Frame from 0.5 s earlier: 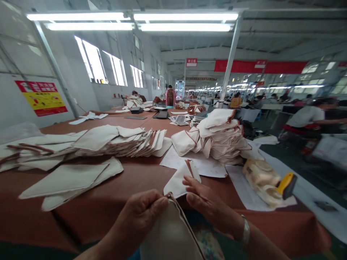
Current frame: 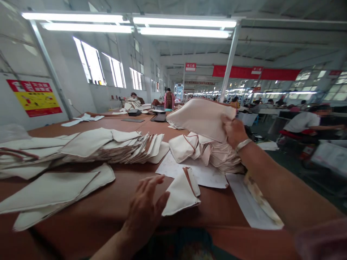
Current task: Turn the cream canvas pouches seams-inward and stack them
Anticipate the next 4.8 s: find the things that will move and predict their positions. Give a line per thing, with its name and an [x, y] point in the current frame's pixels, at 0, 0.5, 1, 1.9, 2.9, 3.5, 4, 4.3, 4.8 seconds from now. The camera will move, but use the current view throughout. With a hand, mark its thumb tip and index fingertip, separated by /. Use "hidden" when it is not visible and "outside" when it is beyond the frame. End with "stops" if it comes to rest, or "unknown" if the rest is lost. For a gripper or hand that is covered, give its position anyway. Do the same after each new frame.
cream canvas pouch with brown trim: [202, 118] [221, 123] stops
cream canvas pouch with brown trim: [181, 193] [187, 182] outside outside outside outside outside outside outside
left hand: [164, 195]/[163, 180] [179, 193]/[181, 194] outside/[152, 239] outside outside outside outside outside outside
right hand: [222, 116]/[221, 117] [199, 184]/[197, 179] outside outside outside outside outside outside outside

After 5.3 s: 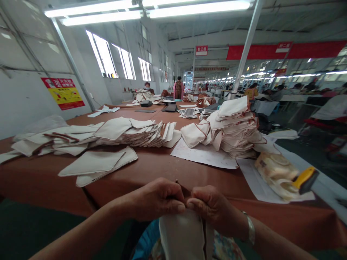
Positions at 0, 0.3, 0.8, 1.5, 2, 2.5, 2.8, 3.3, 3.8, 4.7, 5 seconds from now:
cream canvas pouch with brown trim: [185, 233] [182, 232] [186, 230] [173, 224] [176, 235] [183, 230] [188, 227] [194, 222] [196, 224] [195, 235] [194, 243]
left hand: [187, 211]/[180, 212] [179, 209]/[170, 213] [162, 211]/[156, 213] [150, 209]/[151, 202] [171, 232]/[173, 214] [187, 210]/[186, 212] [191, 207]/[187, 211] [188, 200]/[182, 207] [190, 201]/[184, 204] [193, 217]/[194, 216] [201, 212]/[193, 219]
right hand: [187, 205]/[201, 213] [200, 191]/[201, 212] [206, 209]/[208, 216] [193, 192]/[198, 194] [181, 218]/[182, 208] [191, 203]/[190, 202] [193, 202]/[196, 207] [189, 200]/[193, 206] [194, 198]/[195, 205] [202, 216]/[199, 222] [207, 230]/[198, 228]

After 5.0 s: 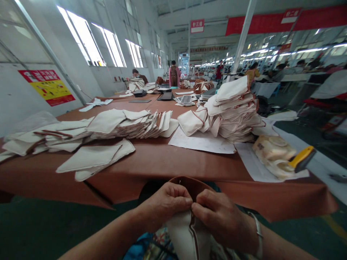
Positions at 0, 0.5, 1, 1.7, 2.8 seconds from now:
left hand: [195, 201]/[188, 207] [197, 208]/[188, 216] [194, 210]/[185, 218] [193, 196]/[192, 212] [199, 217]/[195, 215]
right hand: [201, 217]/[192, 216] [204, 200]/[204, 220] [214, 233]/[203, 226] [194, 212]/[204, 218] [205, 214]/[201, 219]

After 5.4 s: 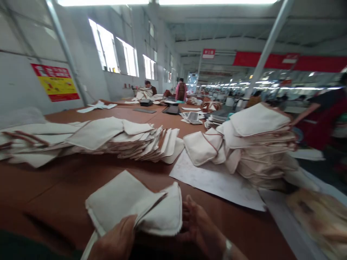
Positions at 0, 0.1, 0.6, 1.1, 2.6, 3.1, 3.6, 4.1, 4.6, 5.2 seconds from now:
cream canvas pouch with brown trim: [164, 214] [176, 224] outside hidden hidden hidden hidden hidden hidden hidden
cream canvas pouch with brown trim: [120, 201] [122, 200] [139, 198] [160, 195] stops
right hand: [190, 199]/[175, 208] [187, 197]/[176, 207] outside unknown

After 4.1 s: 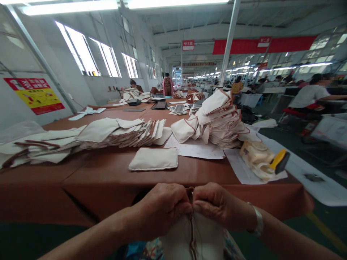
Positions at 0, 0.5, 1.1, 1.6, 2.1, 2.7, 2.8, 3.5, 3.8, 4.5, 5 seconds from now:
cream canvas pouch with brown trim: [193, 235] [190, 232] [176, 223] [186, 193] [192, 198] [193, 202] [192, 201] [165, 186] [161, 195] [166, 211] [174, 210]
left hand: [190, 208]/[180, 213] [187, 199]/[175, 215] [191, 185]/[186, 193] [145, 158]/[161, 162] [153, 183]/[161, 179] [153, 191]/[166, 204] [158, 193]/[167, 204] [160, 177]/[166, 179] [158, 185]/[162, 183] [161, 193]/[159, 197] [169, 181]/[158, 195]
right hand: [194, 209]/[201, 217] [198, 206]/[202, 214] [194, 194]/[187, 169] [215, 175]/[211, 167] [212, 178]/[209, 172] [209, 191]/[202, 190] [206, 190]/[201, 190] [201, 170]/[204, 163] [169, 184]/[166, 180] [171, 192]/[172, 198] [171, 194]/[174, 201]

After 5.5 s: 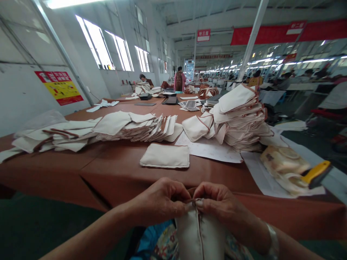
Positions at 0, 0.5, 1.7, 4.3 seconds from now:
cream canvas pouch with brown trim: [200, 233] [201, 243] outside [187, 143]
left hand: [191, 211]/[192, 210] [195, 214]/[190, 229] [212, 237]/[199, 251] unknown
right hand: [195, 205]/[195, 205] [203, 214]/[198, 215] unknown

